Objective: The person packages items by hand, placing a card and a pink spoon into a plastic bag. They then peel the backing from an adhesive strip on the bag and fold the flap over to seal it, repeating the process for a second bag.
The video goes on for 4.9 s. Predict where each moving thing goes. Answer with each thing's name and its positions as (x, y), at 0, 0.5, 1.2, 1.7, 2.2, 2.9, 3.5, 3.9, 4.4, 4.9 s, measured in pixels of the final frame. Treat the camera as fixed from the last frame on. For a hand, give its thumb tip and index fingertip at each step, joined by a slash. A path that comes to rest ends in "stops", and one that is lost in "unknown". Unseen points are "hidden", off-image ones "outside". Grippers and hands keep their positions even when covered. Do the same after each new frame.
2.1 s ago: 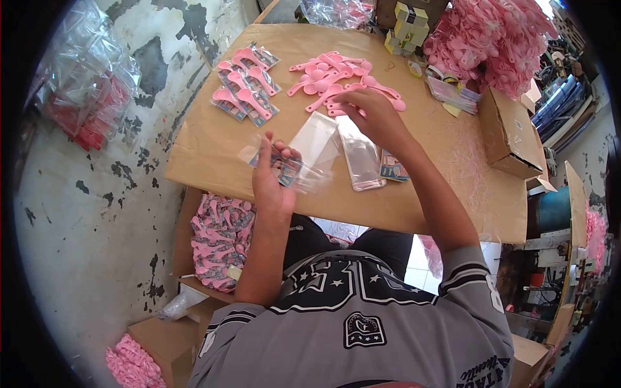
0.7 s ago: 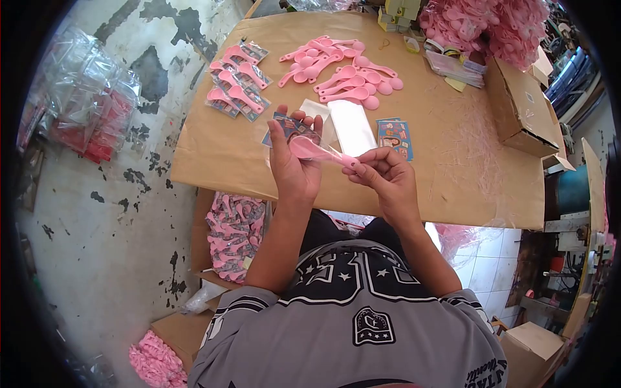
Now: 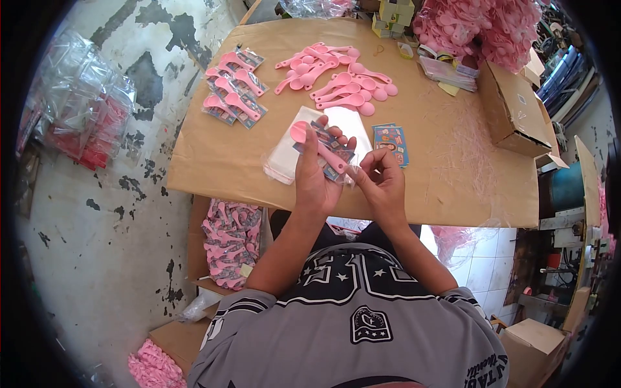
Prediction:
clear plastic bag: (325, 153) (310, 149) (354, 171) (361, 182) (373, 192) (362, 189) (358, 178) (366, 177) (367, 188) (373, 181)
blue printed card with yellow back: (325, 152) (311, 148) (354, 175) (360, 188) (371, 197) (361, 194) (358, 180) (365, 179) (367, 189) (373, 183)
pink plastic spoon: (318, 146) (307, 139) hidden hidden hidden hidden hidden hidden hidden hidden
left hand: (301, 131)/(319, 119) (302, 123)/(321, 112) (352, 157)/(356, 136) (369, 173)/(361, 132) (378, 187)/(376, 145) (367, 184)/(365, 144) (362, 166)/(364, 147) (357, 162)/(361, 149) (341, 168)/(348, 163) (374, 181)/(374, 157)
right hand: (352, 171)/(361, 164) (386, 168)/(385, 149) (365, 167)/(371, 134) (376, 145)/(377, 128) (412, 134)/(417, 125) (379, 145)/(380, 136) (442, 144)/(440, 144) (383, 159)/(379, 153) (390, 169)/(380, 169) (390, 170)/(398, 151)

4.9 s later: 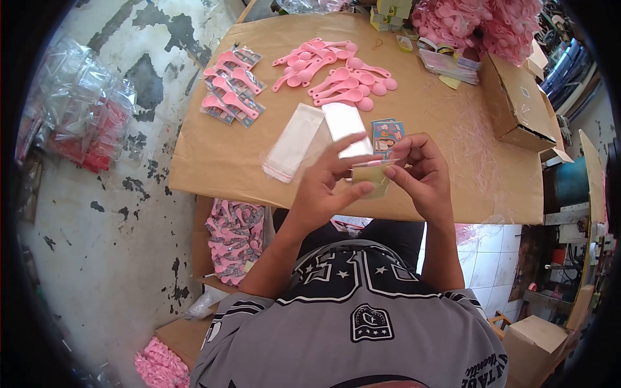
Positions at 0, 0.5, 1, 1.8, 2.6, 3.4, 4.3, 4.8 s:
clear plastic bag: (370, 178) (244, 105) (252, 108) stops
blue printed card with yellow back: (370, 180) (245, 106) (252, 110) stops
pink plastic spoon: hidden (240, 98) (253, 103) stops
clear plastic bag: (294, 143) (294, 143) (298, 142) (298, 135) (304, 161) (330, 156) (345, 161) (349, 169)
blue printed card with yellow back: (388, 137) (388, 137) (389, 143) (440, 133) (433, 161) (381, 175) (364, 169) (350, 171)
left hand: (370, 179)/(370, 155) (228, 116)/(235, 96) (286, 144)/(276, 135) (289, 141)/(290, 132) (305, 160)/(306, 153) (330, 148)/(330, 135) (353, 158)/(355, 144) (353, 159)/(345, 128)
right hand: (387, 168)/(395, 148) (441, 151)/(445, 147) (393, 147)/(410, 145) (440, 138)/(434, 131) (431, 169)/(430, 168) (392, 182)/(390, 177) (386, 176)/(386, 170) (364, 176)/(363, 174)

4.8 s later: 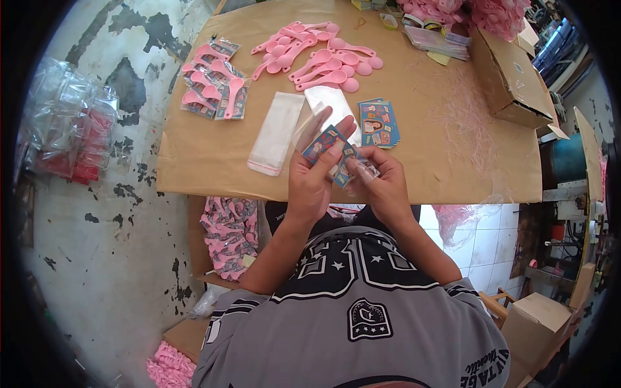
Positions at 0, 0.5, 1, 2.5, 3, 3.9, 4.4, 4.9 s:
clear plastic bag: (335, 155) (350, 167) (314, 161) (238, 160) (286, 141) (324, 159) (358, 151) (341, 167)
blue printed card with yellow back: (337, 157) (343, 163) (306, 155) (231, 158) (281, 137) (315, 150) (358, 154) (340, 174)
pink plastic spoon: (324, 79) (324, 79) (324, 79) (339, 102) (307, 144) (311, 140) hidden hidden
left hand: (338, 144)/(328, 111) (321, 137)/(313, 101) (303, 134)/(311, 118) (203, 152)/(212, 130) (249, 123)/(267, 101) (300, 119)/(328, 108) (312, 125)/(335, 111) (345, 150)/(342, 121)
right hand: (352, 161)/(351, 159) (355, 171)/(361, 176) (336, 175)/(345, 165) (367, 94)/(371, 85) (352, 159)/(353, 149) (371, 157)/(357, 144) (366, 156)/(362, 118) (372, 136)/(377, 116)

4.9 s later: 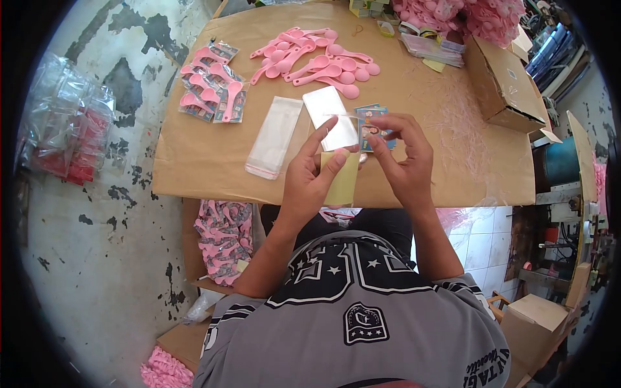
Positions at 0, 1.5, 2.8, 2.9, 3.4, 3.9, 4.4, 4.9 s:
clear plastic bag: (341, 170) (352, 187) (350, 178) (354, 181) (368, 193) (362, 178) (316, 158) (212, 122)
blue printed card with yellow back: (340, 178) (352, 194) (350, 180) (354, 183) (368, 193) (362, 179) (316, 158) (216, 123)
pink plastic spoon: hidden hidden hidden hidden (368, 194) (304, 163) (249, 138) (209, 121)
left hand: (345, 153)/(342, 125) (361, 175)/(353, 133) (335, 161)/(342, 147) (337, 163)/(343, 151) (341, 169)/(343, 162) (345, 174)/(340, 140) (300, 162)/(299, 140) (220, 148)/(212, 113)
right hand: (371, 140)/(376, 121) (367, 136)/(369, 127) (370, 154)/(365, 148) (373, 156)/(368, 151) (385, 163)/(378, 160) (375, 159)/(378, 132) (377, 158)/(382, 154) (512, 165)/(496, 149)

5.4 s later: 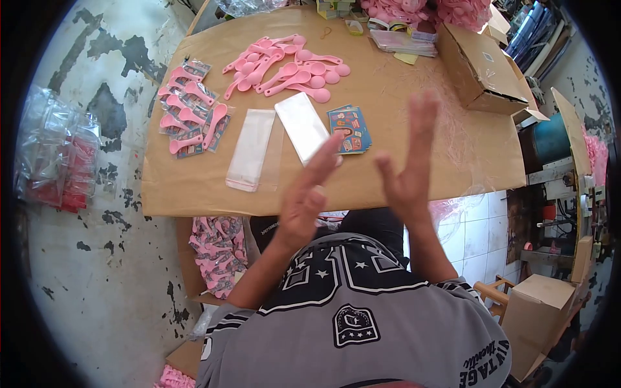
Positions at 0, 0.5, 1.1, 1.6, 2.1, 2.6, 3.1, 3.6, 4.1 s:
left hand: (314, 190)/(328, 137) (276, 117)/(343, 82) (313, 103)/(370, 96) (319, 106)/(367, 101) (335, 341)/(383, 317) outside outside outside outside
right hand: (377, 154)/(417, 98) (363, 312)/(297, 216) (439, 138)/(426, 121) (449, 146)/(424, 146) (440, 150)/(411, 165) (411, 156)/(395, 172) (397, 158)/(387, 165) (385, 164)/(378, 157) (385, 167)/(377, 161)

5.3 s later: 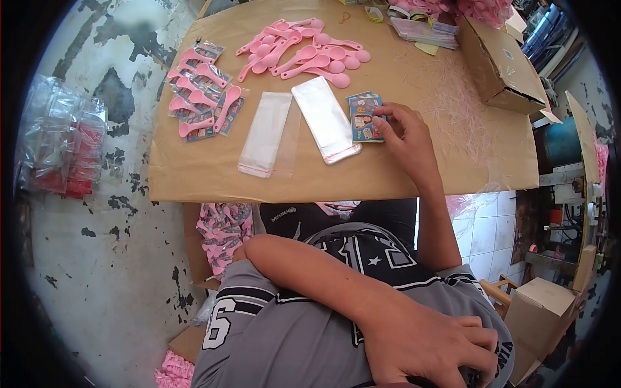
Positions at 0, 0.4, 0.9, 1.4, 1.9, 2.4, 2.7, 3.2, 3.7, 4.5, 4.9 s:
left hand: outside outside outside outside outside/(472, 378) (401, 266)/(409, 266) (367, 244)/(374, 244) (345, 244)/(347, 239) (347, 249)/(347, 238) (261, 198)/(280, 148) (358, 197)/(396, 180)
right hand: (382, 121)/(383, 112) (393, 119)/(388, 115) (323, 218)/(307, 202) (325, 211)/(321, 206) (468, 117)/(471, 107) (482, 122)/(485, 114) (457, 130)/(457, 123) (414, 135)/(412, 131) (410, 139)/(407, 134) (347, 269)/(307, 229) (375, 153)/(372, 114)

